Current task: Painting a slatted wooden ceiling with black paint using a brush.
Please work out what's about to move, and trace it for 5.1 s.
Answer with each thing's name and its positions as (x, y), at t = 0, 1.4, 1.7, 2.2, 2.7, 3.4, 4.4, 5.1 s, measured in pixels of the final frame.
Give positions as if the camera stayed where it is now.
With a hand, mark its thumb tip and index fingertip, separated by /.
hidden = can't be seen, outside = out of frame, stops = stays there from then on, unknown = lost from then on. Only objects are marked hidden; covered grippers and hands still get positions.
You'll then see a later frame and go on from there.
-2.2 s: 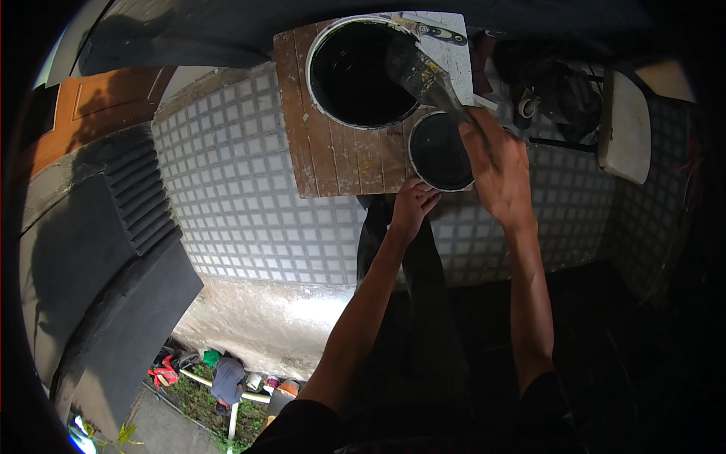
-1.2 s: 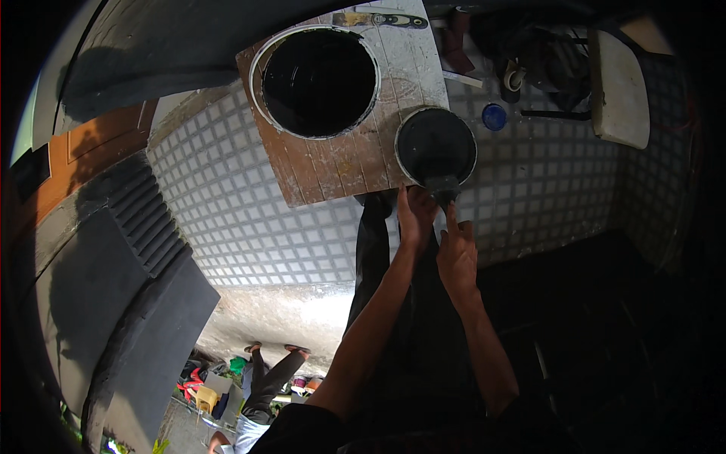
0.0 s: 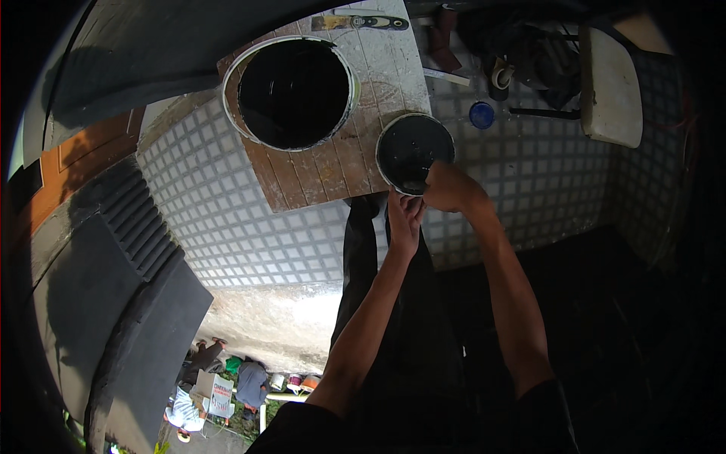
paintbrush with black bristles: (419, 185) (421, 185) (426, 189) (450, 199) (436, 206) (424, 189) (430, 185) (430, 185)
left hand: (391, 190)/(409, 183) (410, 195)/(418, 189) (407, 193)/(418, 188) (407, 195)/(417, 188) (408, 202)/(414, 191) (409, 201)/(414, 205) (429, 201)/(414, 193) (430, 206)/(417, 196)
right hand: (432, 192)/(435, 193) (445, 194)/(448, 194) (454, 208)/(450, 204) (471, 222)/(466, 217) (445, 228)/(447, 210) (437, 192)/(440, 195) (439, 173)/(449, 167) (434, 170)/(448, 168)

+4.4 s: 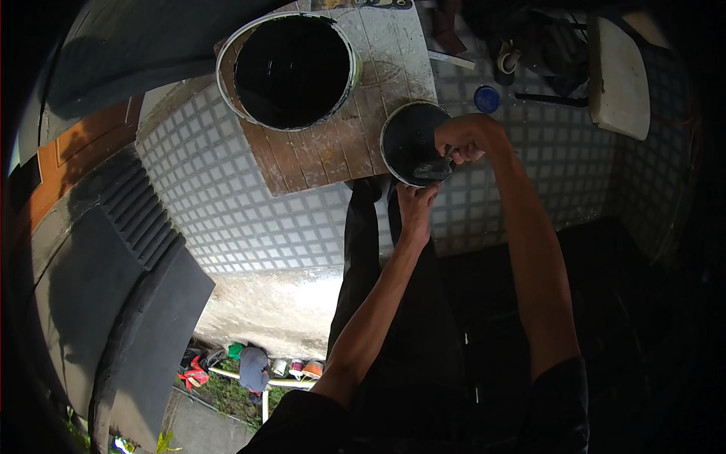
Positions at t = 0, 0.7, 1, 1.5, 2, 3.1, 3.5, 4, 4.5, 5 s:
paintbrush with black bristles: (437, 167) (436, 167) (433, 169) (441, 163) (436, 182) (469, 324) (494, 306) (560, 300) (587, 297) (637, 282)
left hand: (436, 184)/(420, 176) (436, 189)/(422, 178) (437, 192)/(423, 179) (418, 192)/(413, 179) (387, 184)/(386, 167) (307, 242)/(306, 243) (426, 191)/(421, 195) (516, 166)/(506, 163) (628, 138)/(622, 137) (659, 175)/(654, 169)
right hand: (445, 155)/(457, 149) (441, 152)/(455, 149) (448, 160)/(459, 164) (470, 174)/(464, 170) (457, 198)/(446, 190) (453, 328)/(460, 320) (474, 313)/(479, 307) (548, 302)/(550, 297) (586, 292)/(586, 289) (636, 278)/(636, 276)

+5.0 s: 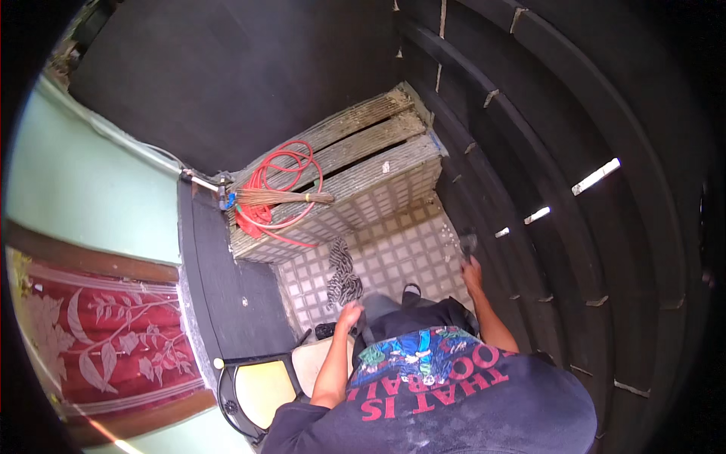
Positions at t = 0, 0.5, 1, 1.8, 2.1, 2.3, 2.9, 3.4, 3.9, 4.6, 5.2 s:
paintbrush with black bristles: (467, 249) (434, 154) (439, 107) (434, 98) (459, 106) (468, 127) (471, 131) (463, 117) (441, 94) (448, 100) (449, 104)
left hand: (359, 308)/(359, 305) (432, 166)/(433, 172) (441, 119)/(436, 125) (439, 109)/(433, 114) (463, 113)/(455, 116) (464, 132)/(457, 135) (464, 135)/(458, 134) (459, 125)/(454, 124) (443, 106)/(439, 106) (447, 112)/(444, 113) (447, 123)/(443, 119)
right hand: (463, 263)/(462, 261) (430, 175)/(431, 169) (441, 165)/(451, 159) (463, 164)/(468, 155) (458, 168)/(465, 156) (457, 162)/(465, 152) (455, 166)/(467, 159) (459, 170)/(468, 157) stops

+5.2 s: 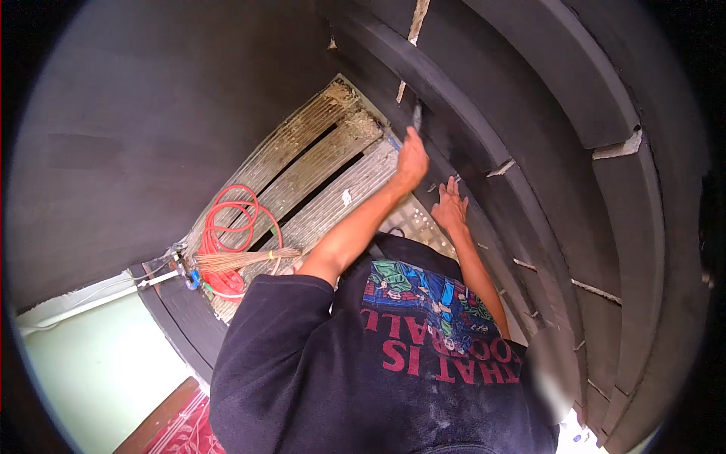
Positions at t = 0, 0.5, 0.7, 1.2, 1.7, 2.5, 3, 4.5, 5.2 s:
paintbrush with black bristles: (416, 118) (425, 134) (447, 160) (462, 174) (400, 105) (409, 125) (453, 176) (444, 181) (447, 182)
left hand: (417, 149)/(410, 140) (422, 163)/(418, 159) (438, 184)/(434, 175) (444, 182)/(439, 174) (401, 128)/(394, 127) (404, 139)/(397, 134) (443, 188)/(435, 185) (438, 193)/(428, 194) (372, 119)/(381, 93)
right hand: (436, 206)/(443, 185) (437, 207)/(443, 187) (437, 208)/(441, 185) (441, 224)/(444, 203) (439, 227)/(443, 207) (438, 228)/(442, 211) (439, 237)/(442, 226) (434, 189)/(422, 188) (434, 177)/(429, 173)

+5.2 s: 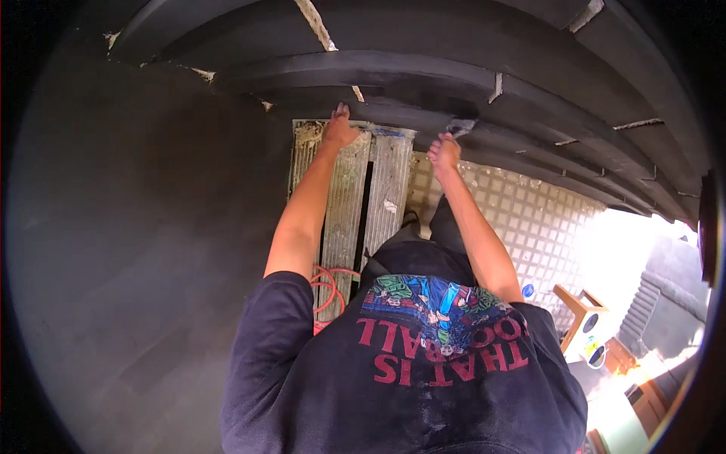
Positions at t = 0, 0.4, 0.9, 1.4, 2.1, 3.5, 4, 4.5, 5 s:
paintbrush with black bristles: (458, 129) (399, 120) (522, 137) (394, 103) (501, 130) (444, 128) (370, 114) (451, 121) (386, 112)
left hand: (357, 130)/(344, 104) (341, 129)/(332, 105) (347, 128)/(336, 102) unknown
right hand: (446, 134)/(439, 134) (404, 134)/(408, 142) (505, 148)/(504, 153) (395, 125)/(401, 122) (488, 147)/(492, 148) (431, 139)/(433, 145) (370, 119)/(363, 127) (448, 125)/(439, 125) (383, 119)/(379, 123)

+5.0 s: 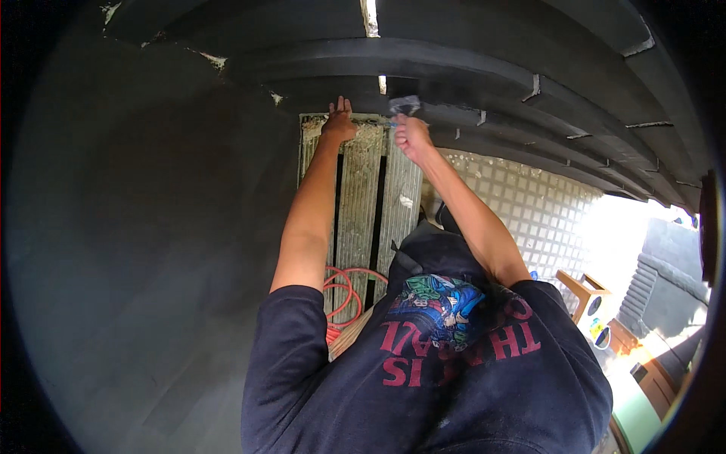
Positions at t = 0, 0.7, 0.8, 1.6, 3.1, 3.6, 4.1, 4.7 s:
paintbrush with black bristles: (404, 107) (393, 118) (392, 117) (383, 101) (397, 107) (391, 110) (401, 111) (478, 122)
right hand: (400, 115)/(396, 119) (391, 127)/(387, 133) (391, 125)/(387, 130) (381, 114)/(378, 121) (405, 124)/(413, 120) (401, 125)/(407, 123) (412, 124)/(418, 124) (480, 137)/(485, 132)

